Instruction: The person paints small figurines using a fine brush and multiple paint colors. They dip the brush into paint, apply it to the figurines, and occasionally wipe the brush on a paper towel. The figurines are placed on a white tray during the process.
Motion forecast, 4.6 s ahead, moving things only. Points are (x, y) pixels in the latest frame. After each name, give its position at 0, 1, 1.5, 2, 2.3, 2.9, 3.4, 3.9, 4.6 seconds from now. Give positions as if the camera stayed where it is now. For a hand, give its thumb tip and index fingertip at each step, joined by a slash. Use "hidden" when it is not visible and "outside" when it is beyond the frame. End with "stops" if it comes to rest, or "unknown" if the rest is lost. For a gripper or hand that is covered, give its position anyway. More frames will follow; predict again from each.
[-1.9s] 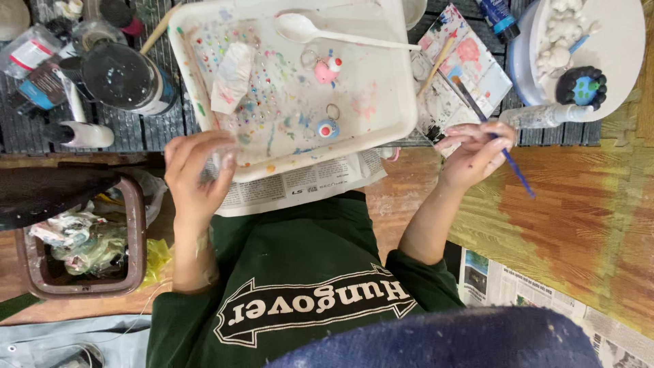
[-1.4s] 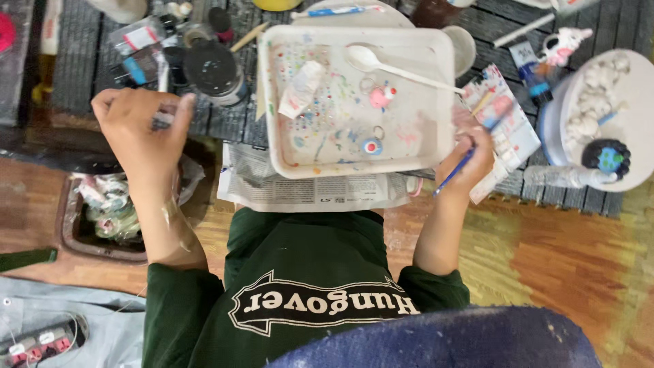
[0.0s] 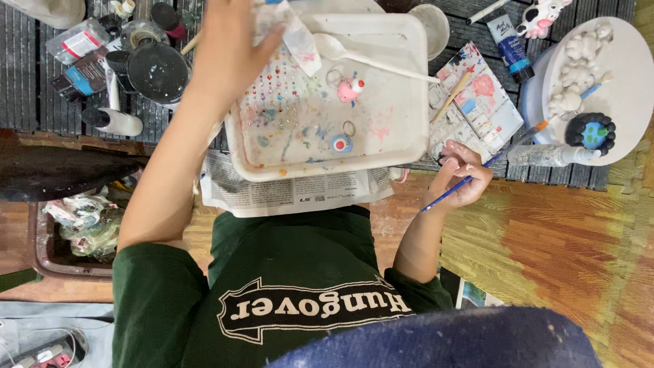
blue paintbrush: (484, 167) (431, 74) (405, 79) (403, 81) (404, 79) (405, 74) (402, 94) (403, 105) (424, 136)
clear rhinestone sticker sheet: (276, 82) (270, 55) stops
paint-stained folded paper towel: (294, 39) (323, 41) stops
left hand: (278, 30)/outside (297, 115)/(303, 89) (289, 118)/(286, 98) (283, 122)/(277, 97) (284, 122)/(277, 97) (283, 123)/(274, 99) (335, 135)/(336, 122) (343, 139)/(345, 130) (317, 125)/(316, 115)
right hand: (455, 157)/(463, 169) (393, 93)/(412, 98) (369, 104)/(379, 91) (365, 100)/(392, 100) (364, 98)/(395, 100) (368, 96)/(395, 91) (360, 126)/(392, 119) (367, 140)/(396, 137) (425, 135)/(431, 136)

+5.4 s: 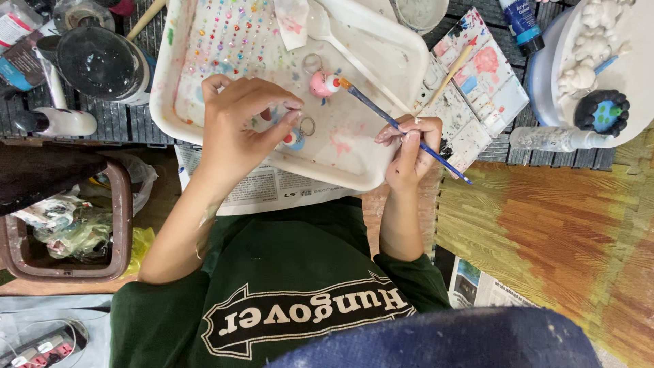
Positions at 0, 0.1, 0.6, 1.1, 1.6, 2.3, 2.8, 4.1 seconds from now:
blue paintbrush: (405, 131) (405, 131) (408, 132) (417, 126) stops
left hand: (301, 115)/(296, 108) (300, 115)/(297, 106) (321, 96)/(319, 84) (333, 92)/(334, 84) (333, 92)/(337, 82) (334, 93)/(337, 80) (323, 94)/(332, 84) (317, 89)/(332, 88)
right hand: (417, 132)/(410, 128) (417, 132)/(409, 128) (421, 132)/(413, 128) (434, 129)/(428, 124) stops

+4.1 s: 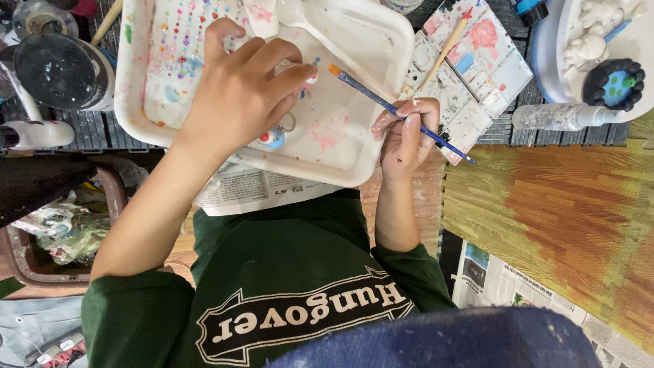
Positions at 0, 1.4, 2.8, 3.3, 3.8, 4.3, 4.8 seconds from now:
blue paintbrush: (401, 114) (401, 113) (385, 120) (381, 123) stops
left hand: (289, 84)/(304, 81) (294, 89)/(307, 80) (238, 105)/(240, 94) (239, 106)/(241, 93) (238, 105)/(240, 95) (251, 107)/(256, 94) (248, 107)/(251, 90)
right hand: (417, 115)/(411, 110) (417, 114)/(408, 113) (389, 123)/(391, 117) stops

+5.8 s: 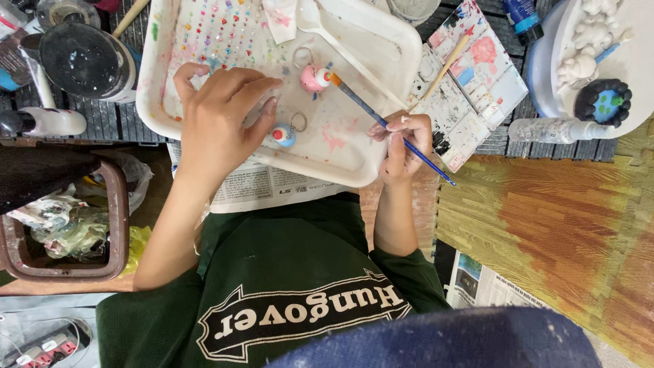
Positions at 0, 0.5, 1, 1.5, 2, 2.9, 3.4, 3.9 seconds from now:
blue paintbrush: (392, 129) (392, 127) (394, 127) (393, 128) (391, 126) (400, 128) (424, 147) (439, 135)
white plastic tray: (277, 82) (277, 82) (277, 82) (277, 82) (277, 82) (277, 82) (285, 76) (309, 72)
left hand: (268, 106)/(271, 91) (268, 105)/(271, 91) (268, 108)/(272, 92) (269, 108)/(272, 92) (269, 107)/(273, 94) (269, 108)/(272, 94) (199, 127)/(195, 123) (214, 158)/(204, 151)
right hand: (398, 129)/(398, 126) (397, 129)/(397, 124) (399, 128)/(400, 124) (397, 130)/(398, 125) (394, 128)/(395, 123) (406, 133)/(408, 127) (430, 149)/(431, 147) (448, 142)/(444, 135)

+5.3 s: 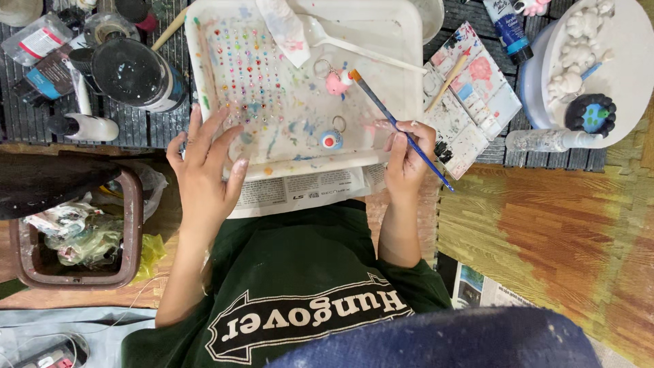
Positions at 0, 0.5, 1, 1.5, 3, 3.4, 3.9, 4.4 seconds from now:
blue paintbrush: (402, 130) (404, 131) (467, 145) (420, 160) (493, 167) (481, 136) (422, 116) (421, 111)
white plastic tray: (307, 87) (307, 87) (307, 87) (307, 87) (311, 89) (318, 96) (316, 96) (313, 90)
left hand: (245, 162)/(239, 133) (244, 161)/(240, 135) (246, 159)/(239, 135) (280, 180)/(280, 165) (279, 168)/(279, 154) (246, 145)/(249, 137) (139, 67)/(131, 53) (277, 83)/(238, 8)
right hand: (401, 135)/(408, 128) (403, 136)/(410, 128) (469, 158)/(465, 153) (424, 161)/(422, 149) (487, 163)/(491, 152) (460, 135)/(468, 133) (407, 103)/(408, 94) (410, 108)/(409, 96)

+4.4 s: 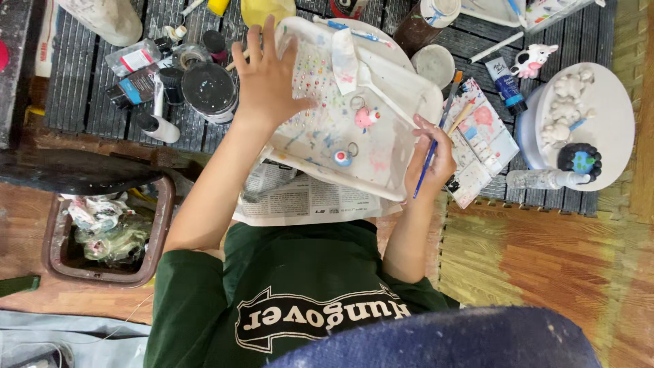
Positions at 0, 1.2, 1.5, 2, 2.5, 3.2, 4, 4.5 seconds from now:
blue paintbrush: (436, 138) (438, 137) (440, 133) (429, 150) (429, 151) (432, 151) (431, 149) (426, 135)
clear rhinestone sticker sheet: (307, 87) (281, 123) (287, 128) (290, 126) (291, 126) (291, 123) (291, 123) (285, 123)
left hand: (312, 106)/(291, 43) (293, 106)/(269, 80) (287, 122)/(260, 83) (288, 121)/(262, 82) (289, 120)/(263, 83) (288, 120)/(262, 82) (288, 121)/(261, 83) (297, 124)/(259, 79)
right hand: (427, 134)/(426, 125) (423, 115)/(426, 115) (447, 138)/(430, 122) (438, 147)/(425, 145) (438, 146)/(425, 145) (443, 147)/(429, 144) (440, 146)/(428, 142) (416, 135)/(409, 141)

